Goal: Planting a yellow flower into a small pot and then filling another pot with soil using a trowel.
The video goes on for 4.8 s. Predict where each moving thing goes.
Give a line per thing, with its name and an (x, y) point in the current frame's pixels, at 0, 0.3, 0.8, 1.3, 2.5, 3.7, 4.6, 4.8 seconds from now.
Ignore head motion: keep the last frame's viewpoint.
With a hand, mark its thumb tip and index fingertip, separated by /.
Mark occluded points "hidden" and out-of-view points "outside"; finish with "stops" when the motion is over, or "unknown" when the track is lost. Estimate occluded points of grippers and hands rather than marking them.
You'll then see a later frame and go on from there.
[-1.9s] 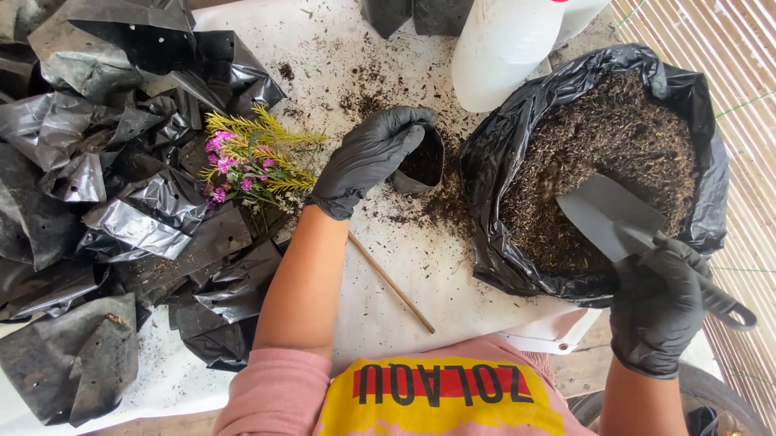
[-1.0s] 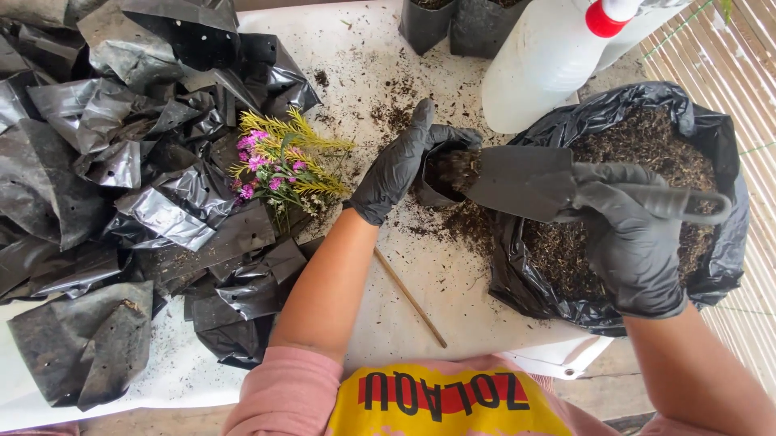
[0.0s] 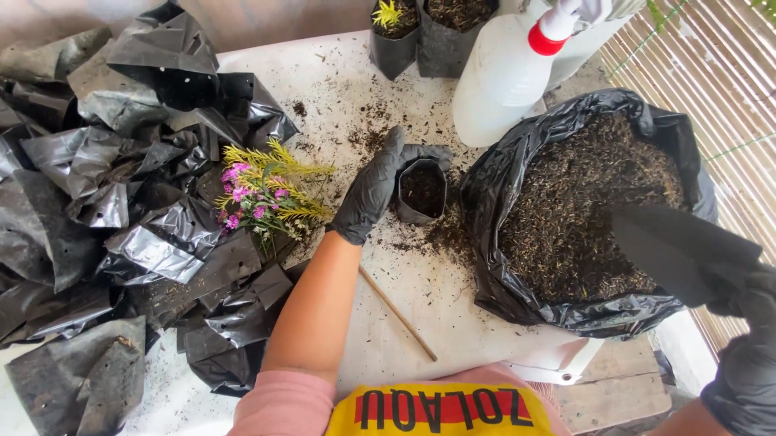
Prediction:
black garden trowel: (721, 276) (699, 289) (638, 267) (647, 253) (641, 230) (662, 275) (478, 175) (470, 171)
left hand: (394, 130)/(447, 153) (397, 128)/(448, 151) (399, 130)/(450, 151) (402, 131)/(455, 154) (421, 171)/(416, 136) (409, 186)/(387, 194) (409, 182)/(392, 198) (408, 181)/(394, 199)
right hand: (742, 289)/(737, 290) (690, 293)/(690, 291) (639, 274)/(655, 271) (671, 256)/(683, 253) (643, 217)/(653, 225) (678, 297)/(683, 287) (480, 168)/(480, 167) (466, 157)/(470, 171)

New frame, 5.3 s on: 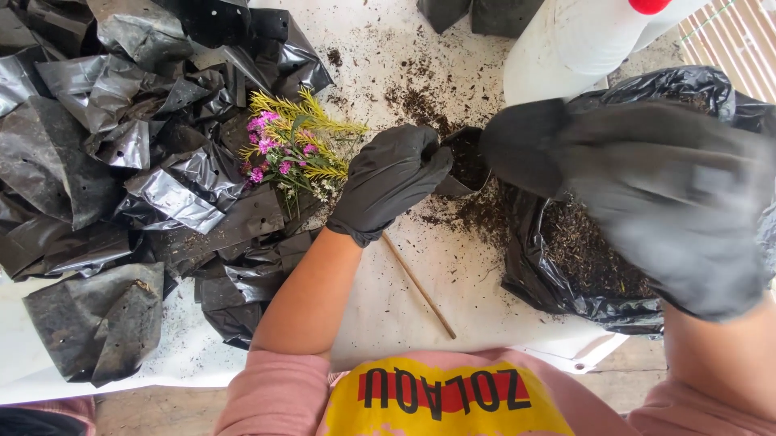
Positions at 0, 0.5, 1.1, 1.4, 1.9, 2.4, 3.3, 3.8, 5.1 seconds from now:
black garden trowel: (567, 151) (726, 334) (671, 281) (694, 281) (642, 205) (551, 154) (674, 206) (702, 306) (592, 176)
left hand: (446, 149)/(426, 162) (444, 136)/(446, 128) (448, 138)/(448, 132) (447, 133)/(437, 139) (449, 148)/(413, 168) (443, 148)/(420, 165) (445, 147)/(424, 171) (448, 152)/(422, 171) (444, 149)/(423, 164)
right hand: (586, 137)/(574, 147) (757, 343)/(751, 331) (685, 288)/(698, 289) (703, 298)/(720, 299) (665, 203)/(674, 206) (550, 144)/(558, 163) (699, 208)/(701, 195) (718, 312)/(719, 331) (599, 172)/(604, 160)

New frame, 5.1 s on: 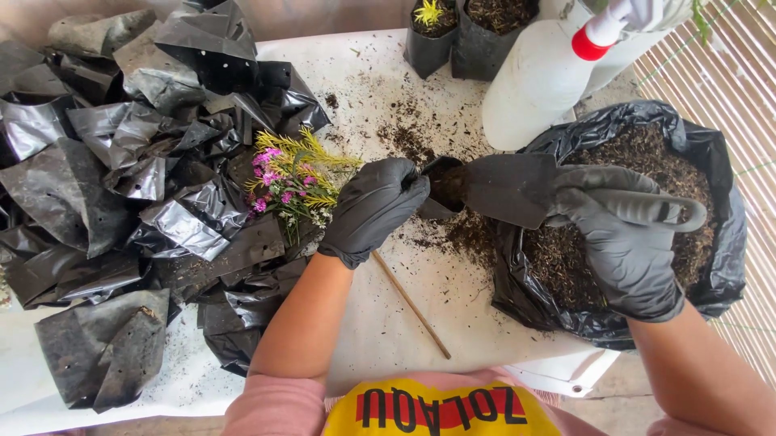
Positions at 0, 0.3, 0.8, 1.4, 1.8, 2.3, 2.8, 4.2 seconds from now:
black garden trowel: (555, 196) (507, 192) (492, 199) (685, 315) (650, 290) (676, 265) (564, 195) (478, 257)
right hand: (561, 192)/(564, 182) (508, 178)/(517, 202) (496, 203)/(504, 210) (686, 315)/(698, 309) (659, 296)/(675, 296) (696, 279)/(704, 276) (573, 191)/(571, 181) (471, 263)/(473, 262)

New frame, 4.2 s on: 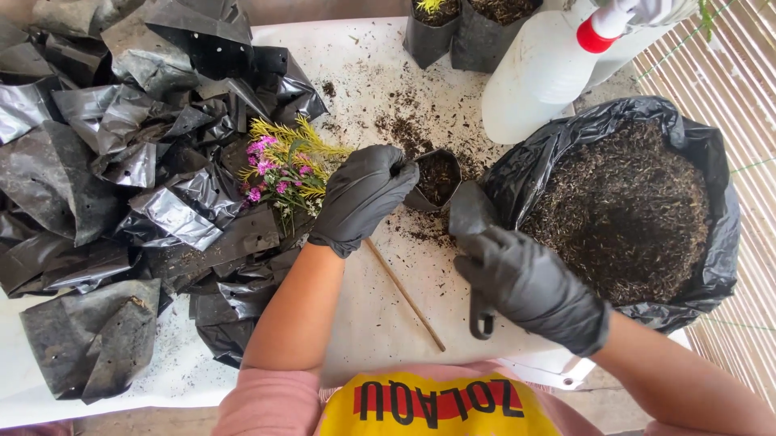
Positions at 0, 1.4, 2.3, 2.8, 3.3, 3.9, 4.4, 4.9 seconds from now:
black garden trowel: (475, 252) (456, 253) (487, 258) (719, 286) (639, 285) (642, 274) (613, 230) (534, 176)
left hand: (428, 165)/(399, 181) (417, 169)/(393, 182) (420, 169)/(436, 148) (426, 233)/(423, 128) (442, 210)/(433, 140) (396, 160)/(426, 124) (387, 168)/(426, 129) (386, 171)/(423, 131)
right hand: (468, 258)/(470, 256) (464, 188)/(448, 177) (470, 243)/(497, 311) (715, 293)/(735, 294) (631, 283)/(655, 287) (642, 282)/(663, 279) (622, 240)/(632, 229) (511, 174)/(511, 161)

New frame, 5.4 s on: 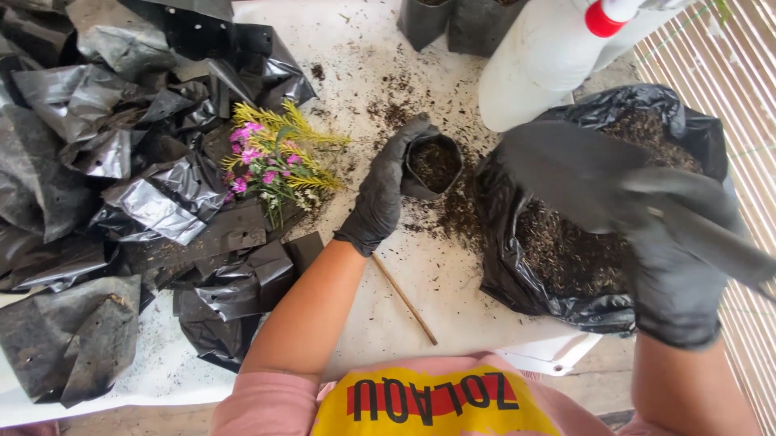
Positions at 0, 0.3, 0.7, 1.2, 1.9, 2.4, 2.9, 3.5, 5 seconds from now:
black garden trowel: (624, 200) (645, 247) (611, 251) (694, 302) (655, 268) (652, 235) (556, 168) (517, 165) (643, 267)
left hand: (387, 166)/(425, 125) (383, 161)/(424, 123) (389, 166)/(427, 126) (392, 169)/(426, 126) (399, 164)/(428, 128) (402, 167)/(430, 127) (405, 167)/(436, 128) (403, 169)/(431, 127) (404, 174)/(432, 126)
right hand: (625, 204)/(641, 188) (631, 265)/(636, 252) (593, 281)/(597, 247) (684, 287)/(774, 355) (658, 273)/(678, 269) (661, 247)/(671, 250) (540, 177)/(540, 163) (503, 167)/(504, 175) (650, 273)/(671, 269)

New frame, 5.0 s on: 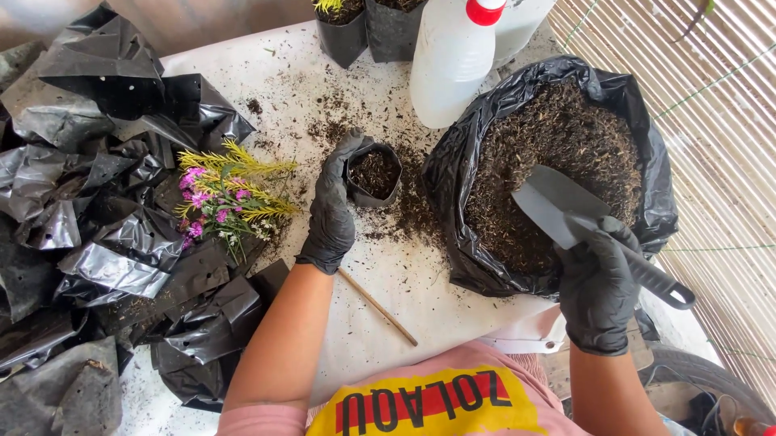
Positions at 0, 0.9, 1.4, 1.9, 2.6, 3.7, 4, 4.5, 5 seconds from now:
black garden trowel: (588, 230) (479, 161) (441, 169) (498, 173) (591, 258) (492, 177) (463, 169) (436, 174) (541, 167)
small black plastic grow-bag pot: (372, 176) (363, 174) (358, 175) (364, 175) (371, 178) (365, 174) (361, 176) (356, 178) (360, 174)
right hand: (593, 235)/(611, 227) (470, 159)/(473, 146) (427, 163)/(427, 176) (485, 173)/(484, 165) (595, 257)/(604, 251) (493, 176)/(499, 161) (451, 163)/(451, 158) (430, 169)/(424, 180) (535, 158)/(525, 161)

